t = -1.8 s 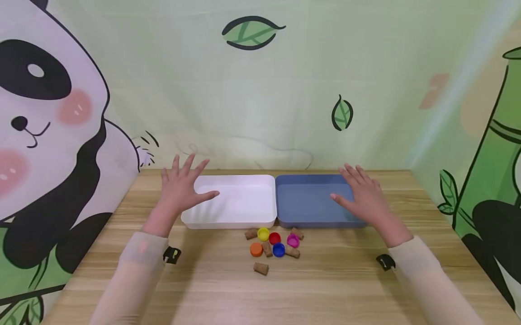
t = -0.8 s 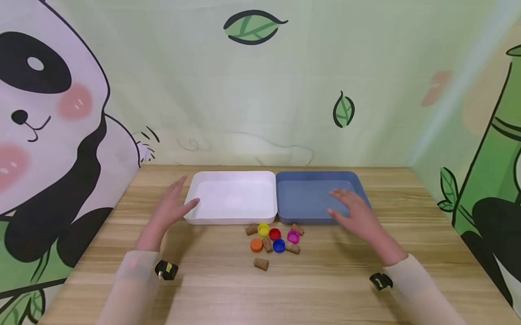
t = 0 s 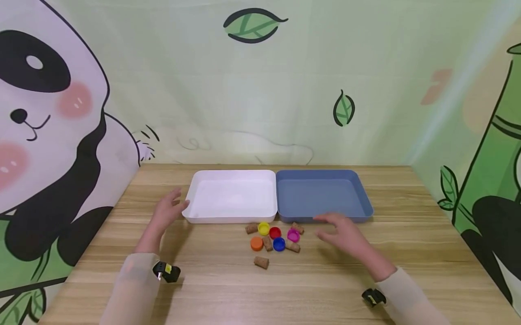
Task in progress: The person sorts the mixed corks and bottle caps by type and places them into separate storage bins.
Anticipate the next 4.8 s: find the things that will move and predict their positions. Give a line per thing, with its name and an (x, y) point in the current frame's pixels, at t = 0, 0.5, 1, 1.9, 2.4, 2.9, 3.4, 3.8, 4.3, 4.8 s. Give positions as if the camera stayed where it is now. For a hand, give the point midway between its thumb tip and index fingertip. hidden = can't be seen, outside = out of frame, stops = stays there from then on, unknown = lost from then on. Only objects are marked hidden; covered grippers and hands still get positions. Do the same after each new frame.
brown cork: (293, 246) (293, 246) (293, 246) (293, 246) (293, 246) (295, 243) (295, 238) (296, 229) (298, 217) (298, 200)
left hand: (188, 192) (188, 197) (189, 202) stops
right hand: (307, 220) (299, 235) (292, 242) (290, 242) (290, 241) (292, 238) (293, 233) (293, 227) (295, 215) (296, 202)

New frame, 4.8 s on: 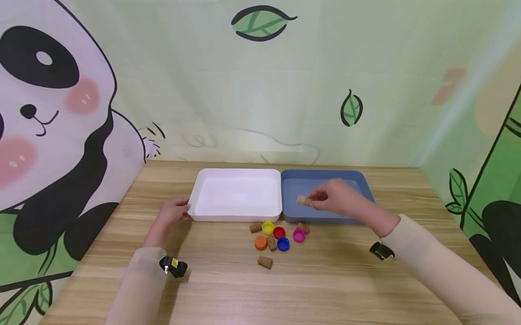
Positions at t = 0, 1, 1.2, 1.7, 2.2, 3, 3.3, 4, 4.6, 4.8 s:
brown cork: (304, 200) (306, 174) (307, 170) (309, 164) (309, 167) (306, 176) (307, 180) (307, 187) (309, 192) (309, 192)
right hand: (301, 202) (304, 176) (304, 172) (304, 166) (305, 167) (303, 177) (303, 180) (305, 186) (304, 191) (304, 191)

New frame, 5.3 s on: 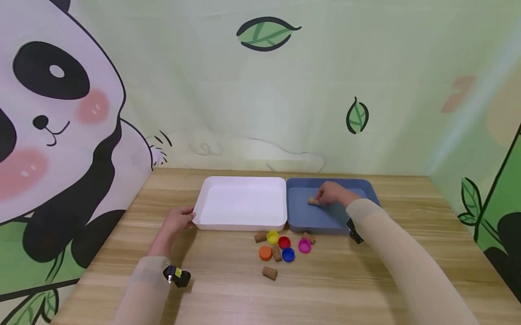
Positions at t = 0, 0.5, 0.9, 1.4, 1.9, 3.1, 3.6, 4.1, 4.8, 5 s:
right hand: (312, 199) (312, 198) (313, 194) (316, 189) (317, 187) (318, 206) (312, 224) (302, 237) (299, 239) (298, 239)

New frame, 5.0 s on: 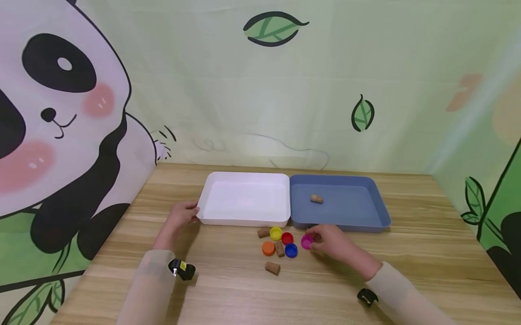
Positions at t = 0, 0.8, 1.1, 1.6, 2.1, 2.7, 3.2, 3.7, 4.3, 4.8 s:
pink bottle cap: (308, 242) (308, 244) (308, 244) (308, 241) (306, 227) (305, 211) (303, 202) (300, 188) (295, 169) (288, 156)
right hand: (301, 236) (299, 240) (299, 240) (300, 237) (298, 223) (298, 208) (296, 199) (294, 186) (289, 168) (283, 157)

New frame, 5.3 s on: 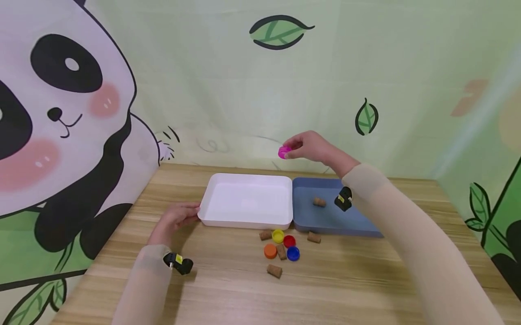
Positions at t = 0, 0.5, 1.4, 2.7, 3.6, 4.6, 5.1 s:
pink bottle cap: (285, 153) (274, 152) (265, 177) (262, 201) (262, 205) stops
right hand: (280, 153) (270, 153) (259, 178) (259, 198) (259, 203) (258, 195) (263, 179)

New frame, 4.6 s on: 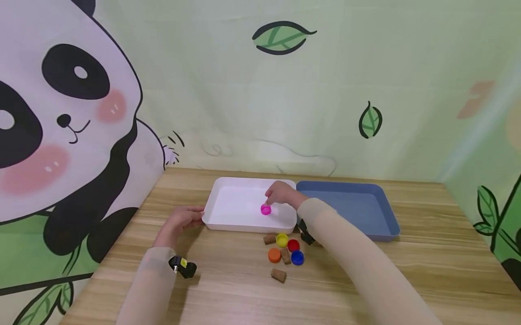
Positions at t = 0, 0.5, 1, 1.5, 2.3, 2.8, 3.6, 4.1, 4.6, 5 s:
right hand: (261, 198) (266, 182) (278, 187) (293, 209) (313, 234) (317, 236) (312, 236) (309, 243) stops

